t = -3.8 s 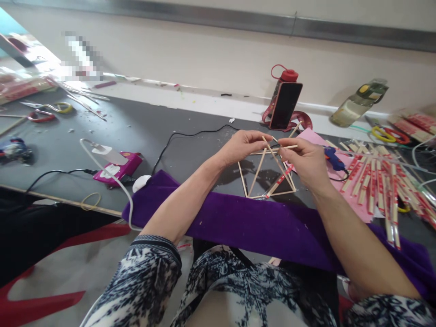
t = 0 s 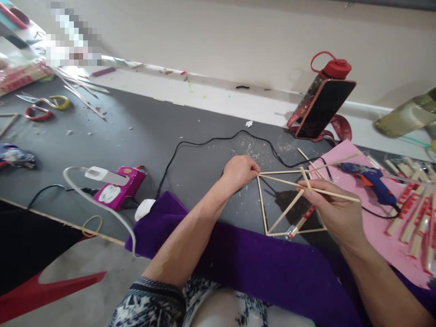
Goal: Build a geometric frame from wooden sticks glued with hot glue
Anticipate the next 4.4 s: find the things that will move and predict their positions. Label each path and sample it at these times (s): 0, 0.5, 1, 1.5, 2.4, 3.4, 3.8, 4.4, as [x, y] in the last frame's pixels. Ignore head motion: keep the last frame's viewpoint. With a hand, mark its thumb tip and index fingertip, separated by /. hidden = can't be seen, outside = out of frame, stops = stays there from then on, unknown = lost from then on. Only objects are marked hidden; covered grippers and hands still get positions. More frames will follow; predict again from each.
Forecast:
left hand: [255, 173]/[259, 175] [254, 173]/[258, 174] [256, 172]/[259, 174] [254, 169]/[259, 172] [259, 173]/[262, 174] [258, 174]/[262, 175] [269, 176]/[274, 170] [271, 178]/[278, 177]
right hand: [303, 190]/[300, 184] [302, 188]/[300, 182] [303, 189]/[302, 181] [306, 189]/[307, 180] [306, 189]/[303, 180] [306, 191]/[304, 181] [311, 187]/[308, 177] [313, 189]/[310, 177]

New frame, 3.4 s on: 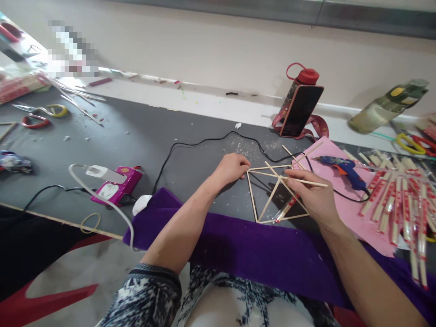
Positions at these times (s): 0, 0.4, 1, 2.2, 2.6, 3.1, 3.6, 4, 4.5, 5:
long wooden stick: [289, 178] [290, 172] [289, 171] [290, 169] [289, 169] [287, 167] [282, 164] [281, 161] stops
chopsticks in red-printed wrapper: [285, 210] [285, 210] [285, 210] [292, 189] [347, 198] [352, 205] stops
left hand: [246, 169]/[250, 170] [255, 170]/[261, 165] [258, 172]/[264, 171] [256, 172]/[263, 171] [256, 172]/[263, 171] [257, 172]/[262, 170] [256, 169]/[261, 167] [255, 168]/[260, 166] [251, 166]/[257, 164] [249, 165]/[256, 159]
right hand: [287, 180]/[286, 172] [290, 175]/[288, 168] [291, 176]/[289, 167] [311, 182]/[308, 180] [357, 204]/[356, 201] [323, 213]/[319, 203] [310, 211]/[304, 206] [307, 211]/[301, 207] [304, 207]/[299, 203] [279, 165]/[274, 158]

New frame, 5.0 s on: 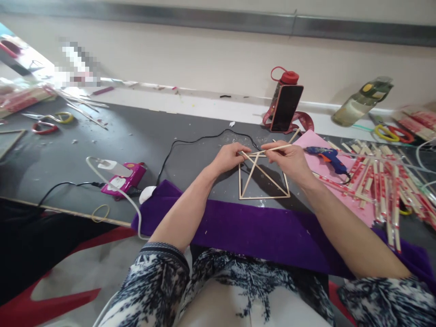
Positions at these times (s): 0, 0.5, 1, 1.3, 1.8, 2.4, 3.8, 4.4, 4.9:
left hand: [242, 157]/[248, 152] [236, 161]/[238, 165] [238, 160]/[241, 163] [238, 158]/[242, 158] stops

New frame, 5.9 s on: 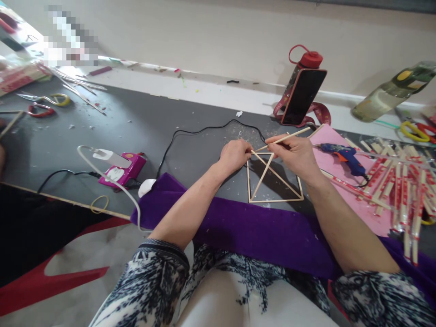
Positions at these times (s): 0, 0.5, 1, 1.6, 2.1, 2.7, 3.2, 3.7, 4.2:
long wooden stick: [281, 140] [281, 140] [280, 143] [272, 139] [272, 138] [278, 143] [279, 140] stops
right hand: [270, 145]/[266, 144] [270, 145]/[265, 144] [271, 151]/[266, 147] [298, 175]/[302, 179] [298, 178]/[301, 183] [301, 177]/[304, 182] [297, 179]/[300, 182] [296, 181]/[294, 184] [295, 173]/[290, 174]

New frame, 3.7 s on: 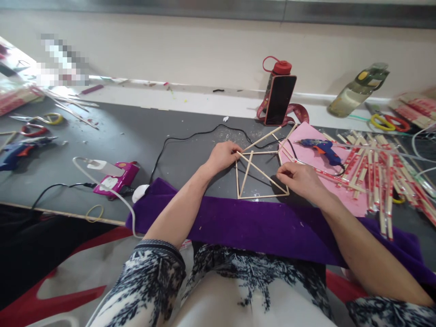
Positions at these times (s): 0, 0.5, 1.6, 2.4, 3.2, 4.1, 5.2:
left hand: [237, 155]/[242, 154] [238, 155]/[242, 153] [234, 157]/[238, 154] [234, 154]/[238, 154] [233, 150]/[241, 146] [238, 153]/[251, 147] [263, 152]/[271, 148]
right hand: [279, 175]/[279, 178] [278, 168]/[275, 169] [247, 151]/[242, 152] [247, 152]/[243, 153] [247, 153]/[242, 154] [261, 173]/[260, 168] [277, 174]/[276, 175]

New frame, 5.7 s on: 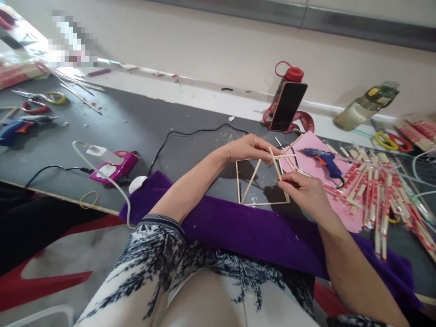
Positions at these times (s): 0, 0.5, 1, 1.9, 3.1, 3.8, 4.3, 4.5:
right hand: [280, 182]/[278, 184] [279, 183]/[277, 184] [280, 183]/[279, 184] [280, 183]/[279, 184] [292, 168]/[291, 157] [253, 178]/[253, 174] [259, 177]/[257, 184] [261, 177]/[259, 183]

